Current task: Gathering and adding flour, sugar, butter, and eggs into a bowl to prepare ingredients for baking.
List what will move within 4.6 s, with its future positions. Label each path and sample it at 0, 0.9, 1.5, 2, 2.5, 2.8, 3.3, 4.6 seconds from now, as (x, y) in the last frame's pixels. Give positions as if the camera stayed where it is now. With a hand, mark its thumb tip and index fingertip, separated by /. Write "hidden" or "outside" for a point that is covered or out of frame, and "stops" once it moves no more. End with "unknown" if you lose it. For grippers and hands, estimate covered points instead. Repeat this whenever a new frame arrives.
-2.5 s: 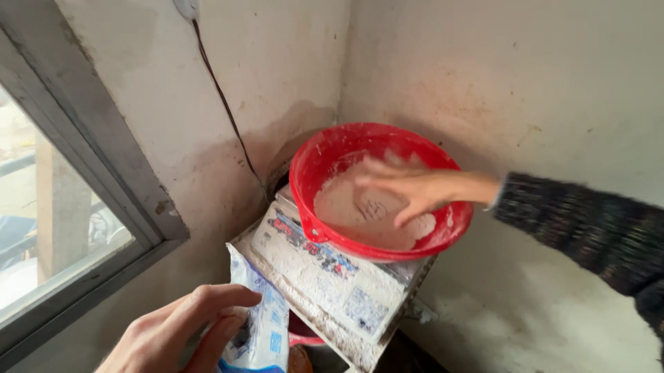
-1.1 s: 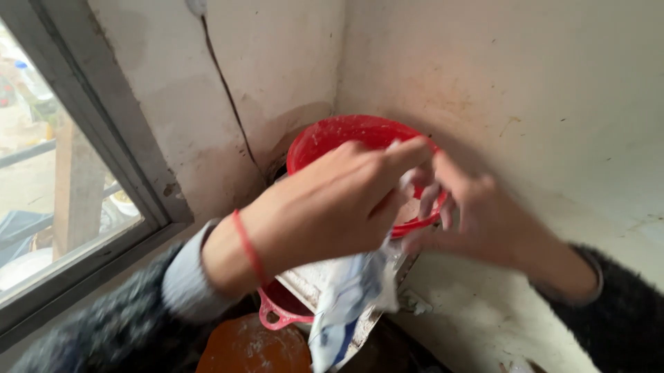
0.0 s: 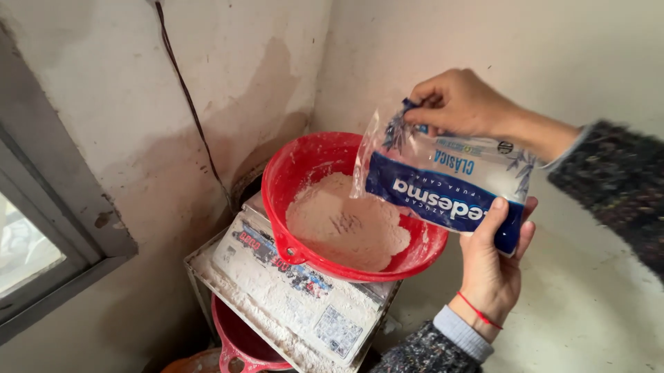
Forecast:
blue and clear sugar bag: (444, 181) (405, 172) (403, 166) (398, 165) stops
left hand: (504, 202)/(504, 186) (451, 175)/(452, 173) (447, 168)/(446, 167) (448, 164)/(443, 166) stops
right hand: (409, 119)/(407, 118) (374, 126)/(382, 124) (371, 123)/(378, 120) (366, 125)/(371, 118) stops

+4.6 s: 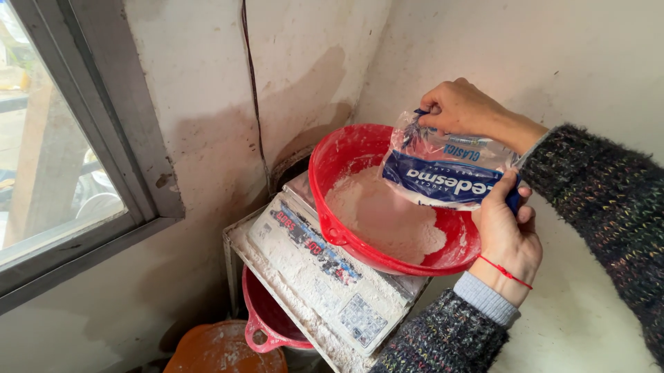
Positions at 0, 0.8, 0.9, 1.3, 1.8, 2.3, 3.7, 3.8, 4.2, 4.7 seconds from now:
blue and clear sugar bag: (449, 168) (450, 166) (450, 166) (476, 159) (541, 127) (592, 175) outside stops
left hand: (512, 171)/(506, 173) (511, 173)/(506, 172) (512, 173)/(506, 173) (529, 200)/(522, 195) (524, 204)/(492, 173) (550, 237)/(528, 200) outside outside (381, 285)/(374, 287) (258, 366)/(256, 328)
right hand: (422, 122)/(427, 117) (424, 121)/(430, 116) (425, 119)/(430, 115) (475, 110)/(474, 113) (609, 90)/(612, 101) outside outside outside (447, 209)/(459, 209) outside

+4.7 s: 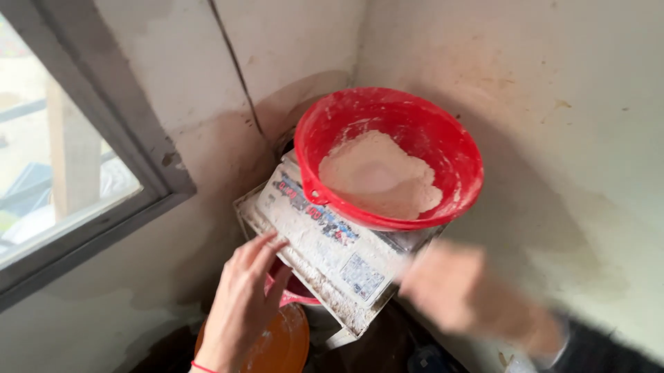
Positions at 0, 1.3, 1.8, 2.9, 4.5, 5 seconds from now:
left hand: (288, 272)/(283, 243) outside outside outside unknown
right hand: (412, 282)/(399, 270) (368, 338)/(365, 311) outside outside outside outside

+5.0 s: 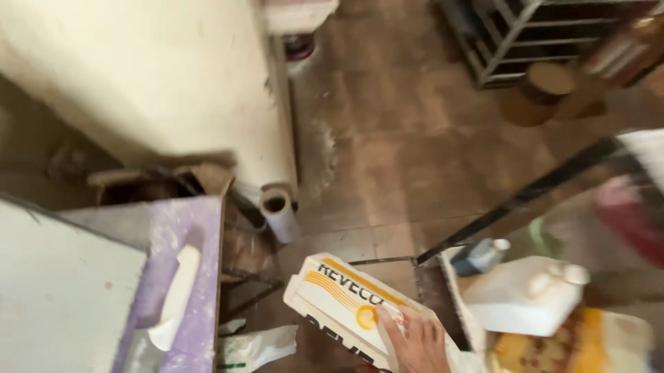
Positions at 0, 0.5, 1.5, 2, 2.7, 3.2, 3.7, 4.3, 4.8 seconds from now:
large knife with white handle: (156, 340) (156, 340) (156, 340) (156, 340) (156, 340) (156, 340) (156, 340) outside outside

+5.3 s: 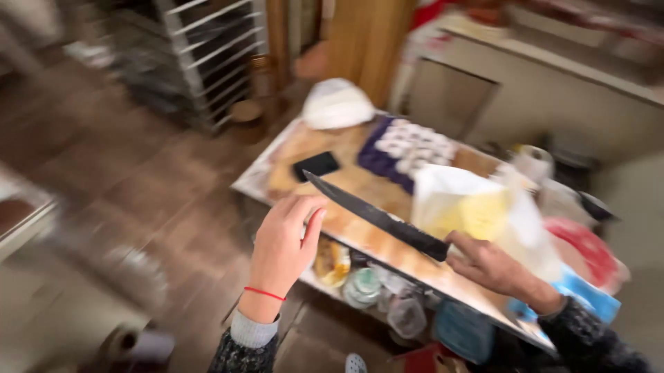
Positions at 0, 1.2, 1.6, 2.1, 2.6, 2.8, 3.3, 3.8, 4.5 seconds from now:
large knife with white handle: (405, 231) (549, 244) (544, 263) (535, 272) (529, 297) (523, 298) (480, 296) (515, 296) (528, 293)
slice of yellow butter: hidden hidden hidden (452, 242) (452, 242) (446, 241) (430, 252) (435, 253) (417, 251)
left hand: (323, 212)/(321, 204) (612, 246)/(572, 257) (593, 248)/(564, 257) (579, 257)/(568, 257) (534, 251)/(531, 232) (488, 235)/(455, 214) (450, 249)/(438, 240) (436, 255)/(432, 249) (420, 246)/(419, 243)
right hand: (450, 265)/(446, 246) (573, 294)/(570, 274) (570, 310)/(565, 287) (552, 313)/(548, 294) (546, 333)/(543, 325) (534, 335)/(547, 346) (485, 355)/(509, 359) (532, 341)/(542, 359) (555, 317)/(571, 353)

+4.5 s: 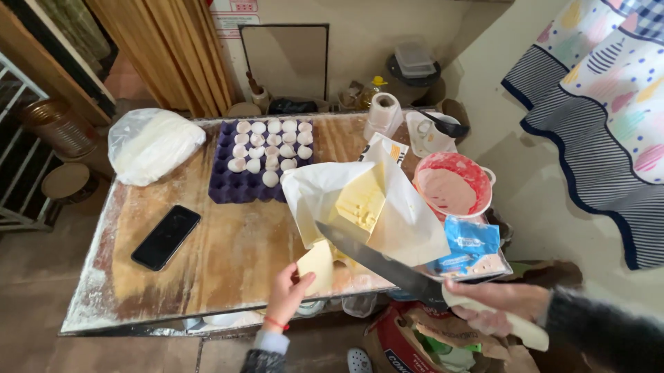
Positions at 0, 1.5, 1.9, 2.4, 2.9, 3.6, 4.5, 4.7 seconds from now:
large knife with white handle: (420, 283) outside outside outside hidden outside (472, 351) (430, 308)
slice of yellow butter: (316, 267) outside outside hidden hidden hidden hidden hidden
left hand: (311, 273)/(310, 267) outside outside unknown
right hand: (452, 285)/(477, 315) outside outside outside unknown

